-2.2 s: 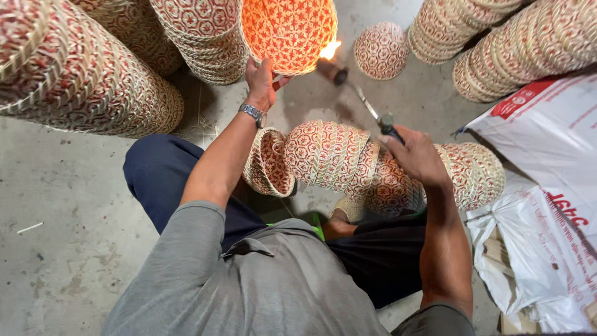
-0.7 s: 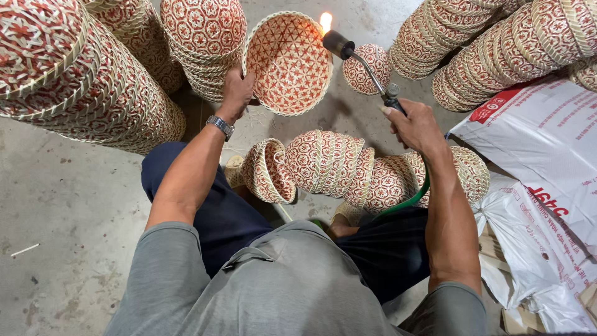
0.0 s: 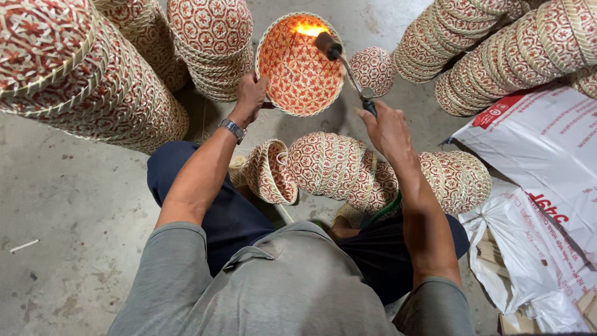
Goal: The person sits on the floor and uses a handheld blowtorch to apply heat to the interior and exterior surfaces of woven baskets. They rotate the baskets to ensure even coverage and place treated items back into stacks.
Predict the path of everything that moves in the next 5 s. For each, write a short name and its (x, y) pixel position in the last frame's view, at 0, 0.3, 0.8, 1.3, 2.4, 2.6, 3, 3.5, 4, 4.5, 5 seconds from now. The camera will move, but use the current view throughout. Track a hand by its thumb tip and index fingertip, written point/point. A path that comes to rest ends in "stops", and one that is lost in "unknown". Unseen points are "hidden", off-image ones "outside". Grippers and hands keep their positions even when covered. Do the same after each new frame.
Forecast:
handheld gas blowtorch: (353, 77) (351, 97) (338, 75) (333, 70) (375, 75) (386, 73) (338, 100) (357, 88) (353, 91) (324, 101) (338, 105)
red-patterned woven basket: (299, 64) (297, 58) (301, 59) (303, 63) (328, 134) (327, 124) (311, 92) (303, 86) (302, 79) (308, 77) (301, 61)
left hand: (266, 76)/(271, 74) (265, 74)/(268, 66) (270, 73)/(273, 69) (275, 85)/(268, 67) (300, 110)/(305, 105) (291, 108)/(296, 106) (277, 94)/(275, 82) (271, 91)/(265, 77) (270, 92)/(267, 84) (276, 95)/(274, 89) (272, 83)/(261, 71)
right hand: (360, 111)/(370, 112) (361, 124)/(372, 128) (348, 113)/(358, 112) (347, 110)/(355, 102) (370, 122)/(382, 131) (383, 116)/(384, 126) (350, 134)/(362, 138) (369, 123)/(379, 137) (363, 124)/(372, 136) (337, 127)/(352, 134) (351, 133)/(360, 137)

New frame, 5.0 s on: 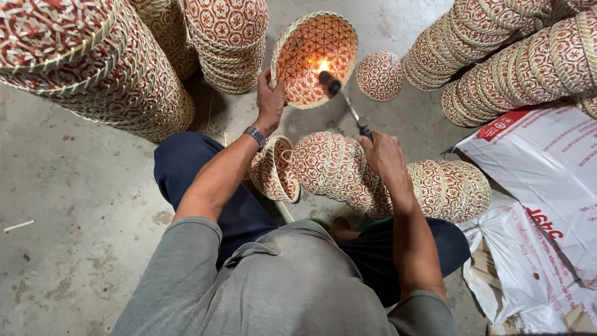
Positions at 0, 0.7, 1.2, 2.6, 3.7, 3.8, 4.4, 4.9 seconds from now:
handheld gas blowtorch: (349, 107) (350, 117) (373, 106) (381, 121) (379, 104) (381, 106) (385, 104) (381, 111)
red-patterned woven basket: (314, 60) (288, 42) (290, 41) (288, 96) (285, 79) (286, 77) (276, 55) (269, 46)
left hand: (283, 80)/(273, 67) (265, 71)/(253, 63) (259, 58)/(248, 53) (277, 56)/(294, 48) (263, 52)/(266, 58) (259, 47)/(261, 55) (224, 27)/(234, 29) (212, 26)/(228, 21)
right hand: (359, 136)/(368, 140) (363, 151)/(372, 158) (381, 139)/(387, 154) (400, 153)/(401, 172) (399, 136)/(405, 152) (401, 138)/(408, 156) (409, 144)/(411, 158) (403, 145)/(406, 161)

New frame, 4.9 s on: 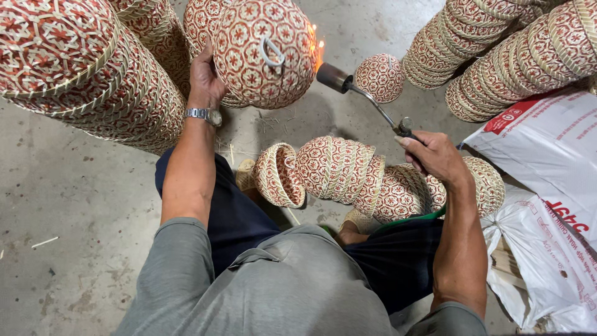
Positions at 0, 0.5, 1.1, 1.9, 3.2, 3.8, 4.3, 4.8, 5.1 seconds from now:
handheld gas blowtorch: (377, 106) (384, 106) (372, 111) (373, 104) (361, 99) (374, 116) (376, 114) (370, 103) (386, 105)
red-patterned woven basket: (264, 53) (266, 56) (267, 55) (278, 65) (271, 61) (271, 52) (271, 58) (279, 67) (276, 59)
left hand: (209, 39)/(223, 33) (208, 37)/(222, 30) (213, 42)/(221, 31) (246, 42)/(253, 45) (230, 56)/(237, 45) (221, 44)/(228, 29) (232, 41)/(237, 35) (254, 48)/(258, 45) (231, 42)/(241, 34)
right hand: (401, 139)/(405, 155) (409, 137)/(411, 154) (395, 142)/(400, 160) (397, 133)/(403, 151) (381, 133)/(387, 150) (396, 142)/(401, 160) (399, 142)/(404, 161) (394, 134)/(400, 153) (406, 132)/(410, 153)

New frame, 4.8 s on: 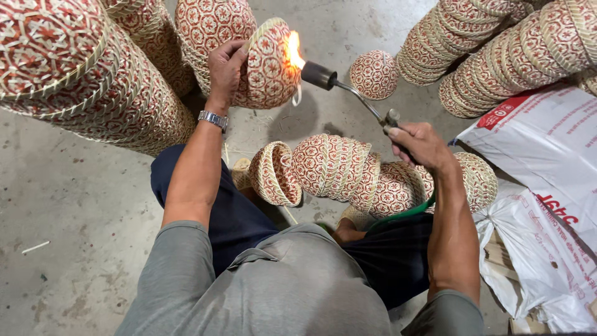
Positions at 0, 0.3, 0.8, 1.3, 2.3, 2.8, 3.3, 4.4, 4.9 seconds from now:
handheld gas blowtorch: (364, 101) (381, 102) (390, 78) (462, 62) (441, 57) (428, 61) (422, 59) (435, 77) (432, 80)
red-patterned woven basket: (272, 64) (268, 56) (280, 70) outside outside (225, 5) outside stops
red-patterned woven basket: (269, 175) (269, 175) (269, 175) (269, 175) (269, 175) (269, 175) (269, 175) (271, 175) (335, 100)
red-patterned woven basket: (283, 174) (283, 174) (283, 174) (283, 174) (283, 174) (283, 174) (283, 174) (270, 166) (330, 96)
left hand: (247, 46)/(250, 43) (223, 40)/(232, 32) (255, 52)/(260, 46) (180, 13)/(181, 7) outside outside outside (279, 168)/(274, 160) (321, 102)/(321, 105)
right hand: (389, 131)/(394, 150) (401, 129)/(404, 149) (404, 111)/(404, 127) (461, 100)/(455, 117) (445, 96)/(442, 112) (434, 97)/(432, 112) (429, 95)/(428, 111) (437, 115)/(437, 131) (411, 121)/(420, 131)

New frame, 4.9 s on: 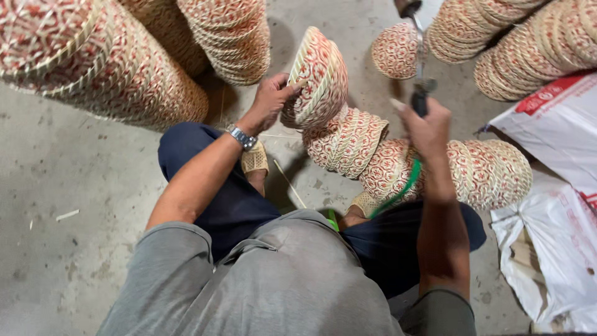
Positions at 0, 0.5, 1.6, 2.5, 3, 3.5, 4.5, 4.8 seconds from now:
handheld gas blowtorch: (420, 56) (451, 40) (358, 77) (355, 60) (355, 61) (363, 48) (366, 59) (360, 62)
red-patterned woven basket: (319, 80) (404, 71) outside outside outside (237, 1) (248, 27) (254, 24)
red-patterned woven basket: (308, 77) (397, 59) (373, 90) stops
left hand: (302, 84)/(303, 87) (391, 89)/(391, 84) outside outside outside outside outside/(206, 12) outside/(207, 15)
right hand: (397, 103)/(407, 114) (414, 78)/(434, 90) (381, 110)/(383, 114) (385, 99)/(390, 107) (384, 94)/(386, 102) (385, 88)/(386, 105) (386, 90)/(389, 112) (380, 92)/(384, 114)

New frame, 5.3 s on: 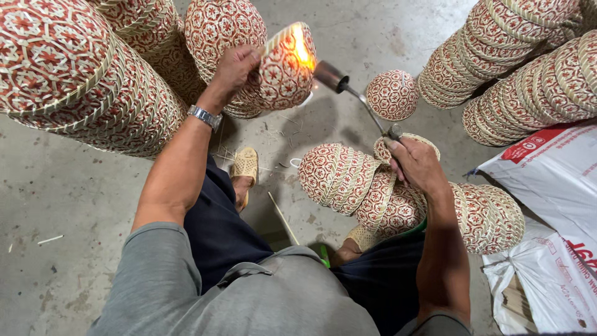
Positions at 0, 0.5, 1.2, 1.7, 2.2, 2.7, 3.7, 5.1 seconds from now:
handheld gas blowtorch: (371, 114) (366, 109) (355, 115) (364, 94) (379, 95) (369, 114) (388, 112) (376, 106)
red-patterned woven basket: (285, 67) (298, 53) (277, 40) (276, 40) (281, 32) (268, 25) (269, 32) (294, 62)
left hand: (260, 51)/(260, 69) (277, 56)/(282, 55) (240, 38)/(252, 34) (236, 32)/(245, 26) (235, 23)/(245, 20) (208, 28)/(219, 14) (205, 24)/(213, 9) (276, 60)/(279, 55)
right hand: (391, 141)/(392, 161) (387, 138)/(384, 151) (374, 145)/(375, 151) (384, 130)/(382, 138) (394, 130)/(392, 148) (392, 144)/(387, 158) (414, 145)/(410, 164) (402, 137)/(400, 149)

